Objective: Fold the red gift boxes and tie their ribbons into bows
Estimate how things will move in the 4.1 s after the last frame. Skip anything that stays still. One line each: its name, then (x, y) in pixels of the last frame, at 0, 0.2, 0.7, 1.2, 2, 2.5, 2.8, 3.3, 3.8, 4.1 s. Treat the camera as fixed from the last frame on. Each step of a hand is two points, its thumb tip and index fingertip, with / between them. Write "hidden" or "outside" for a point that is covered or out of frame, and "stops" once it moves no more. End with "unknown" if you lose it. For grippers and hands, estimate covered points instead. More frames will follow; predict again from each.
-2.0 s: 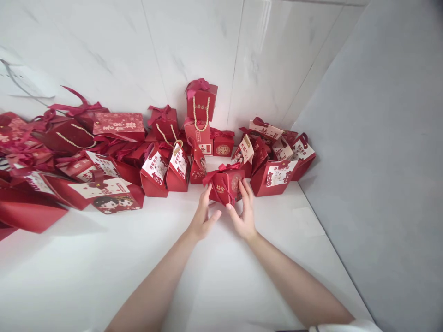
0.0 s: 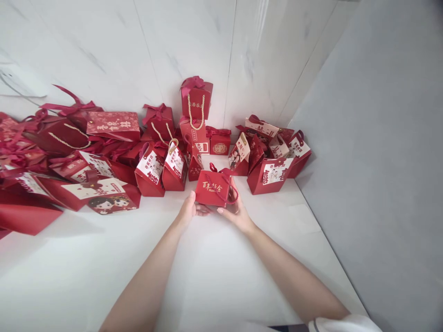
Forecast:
red gift box with gold emblem and ribbon bow: (213, 188) (220, 188) (211, 189) (212, 190) (218, 189) (218, 188) (219, 188) (218, 196) (218, 197) (216, 192)
left hand: (194, 190)/(207, 191) (203, 200)/(208, 187) (194, 189)/(205, 193) (196, 191)/(206, 195) (212, 205)/(197, 176) (218, 210)/(197, 177) (215, 208)/(200, 179) (210, 202)/(205, 182) (209, 204)/(205, 182) (212, 204)/(199, 179)

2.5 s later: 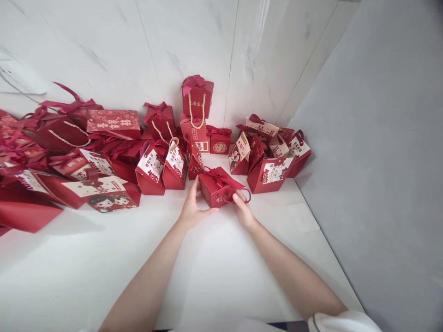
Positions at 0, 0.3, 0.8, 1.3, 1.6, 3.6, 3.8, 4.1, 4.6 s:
left hand: (218, 208)/(197, 176) (215, 207)/(200, 178) (210, 201)/(206, 181) (209, 202)/(205, 181) (212, 203)/(199, 178) (207, 199)/(210, 186) (208, 197)/(202, 179) stops
right hand: (231, 195)/(226, 182) (218, 204)/(229, 179) (230, 195)/(224, 183) (231, 194)/(225, 185) (229, 191)/(225, 183) (235, 188)/(224, 184) (229, 196)/(225, 179) (235, 187)/(224, 183) (241, 185)/(227, 181)

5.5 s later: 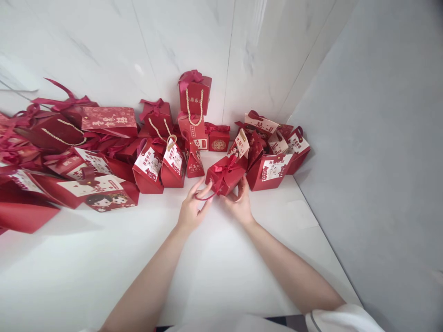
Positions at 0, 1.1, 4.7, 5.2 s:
red gift box with gold emblem and ribbon bow: (225, 176) (207, 207) hidden hidden
left hand: (210, 200)/(210, 185) (172, 186)/(186, 184) unknown

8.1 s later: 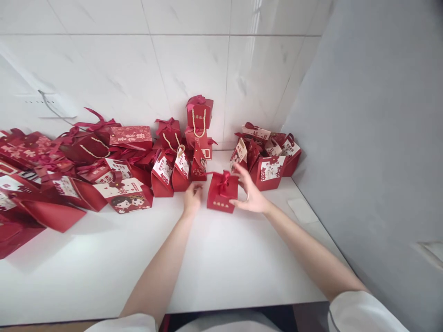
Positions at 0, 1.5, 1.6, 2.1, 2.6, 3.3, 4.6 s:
red gift box with gold emblem and ribbon bow: (223, 192) (227, 200) (226, 200) (220, 203) (221, 204) (221, 209) (223, 209)
left hand: (201, 189)/(204, 186) (216, 199)/(215, 201) (216, 198)/(214, 202) (213, 195)/(203, 203) (220, 200)/(206, 201) (221, 205)/(220, 205) (213, 197)/(212, 199)
right hand: (228, 199)/(234, 165) (224, 217)/(226, 210) (223, 217)/(226, 210) (238, 222)/(232, 228) (244, 227)/(240, 235) (238, 211)/(234, 208) (239, 206)/(232, 198)

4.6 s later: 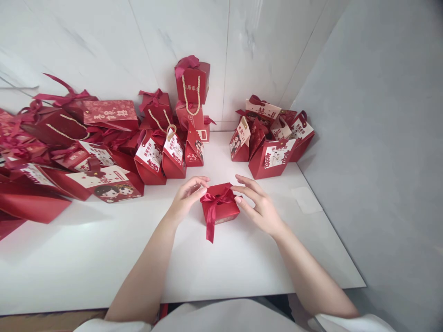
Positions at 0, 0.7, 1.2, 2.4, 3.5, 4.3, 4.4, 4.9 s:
red gift box with gold emblem and ribbon bow: (220, 203) (219, 203) (215, 200) (215, 203) (221, 195) stops
left hand: (208, 189)/(208, 190) (210, 194)/(204, 200) (215, 196)/(202, 194) (196, 205)/(205, 203) (205, 203)/(211, 196) (218, 202)/(221, 178) (219, 201)/(220, 177) (212, 194)/(214, 184)
right hand: (238, 199)/(230, 189) (224, 217)/(212, 206) (219, 219)/(215, 214) (228, 205)/(224, 189) (225, 204)/(231, 183) (224, 204)/(230, 181) stops

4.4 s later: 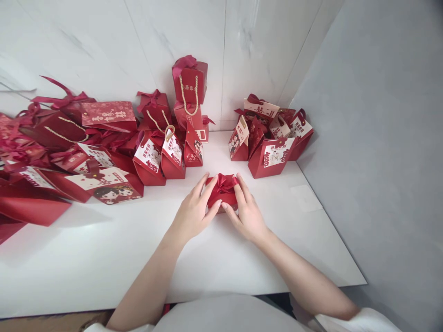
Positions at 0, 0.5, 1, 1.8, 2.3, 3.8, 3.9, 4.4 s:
left hand: (218, 201)/(219, 177) (211, 195)/(212, 185) (216, 196)/(213, 182) (219, 194)/(212, 174) (218, 195)/(209, 176) (207, 194)/(214, 181) (204, 191)/(214, 180) (207, 185)/(210, 181)
right hand: (223, 204)/(231, 179) (224, 204)/(232, 179) (225, 202)/(230, 179) (225, 203)/(233, 178) (224, 202)/(233, 179) (224, 205)/(214, 196) (226, 207)/(215, 201) (222, 222)/(213, 224)

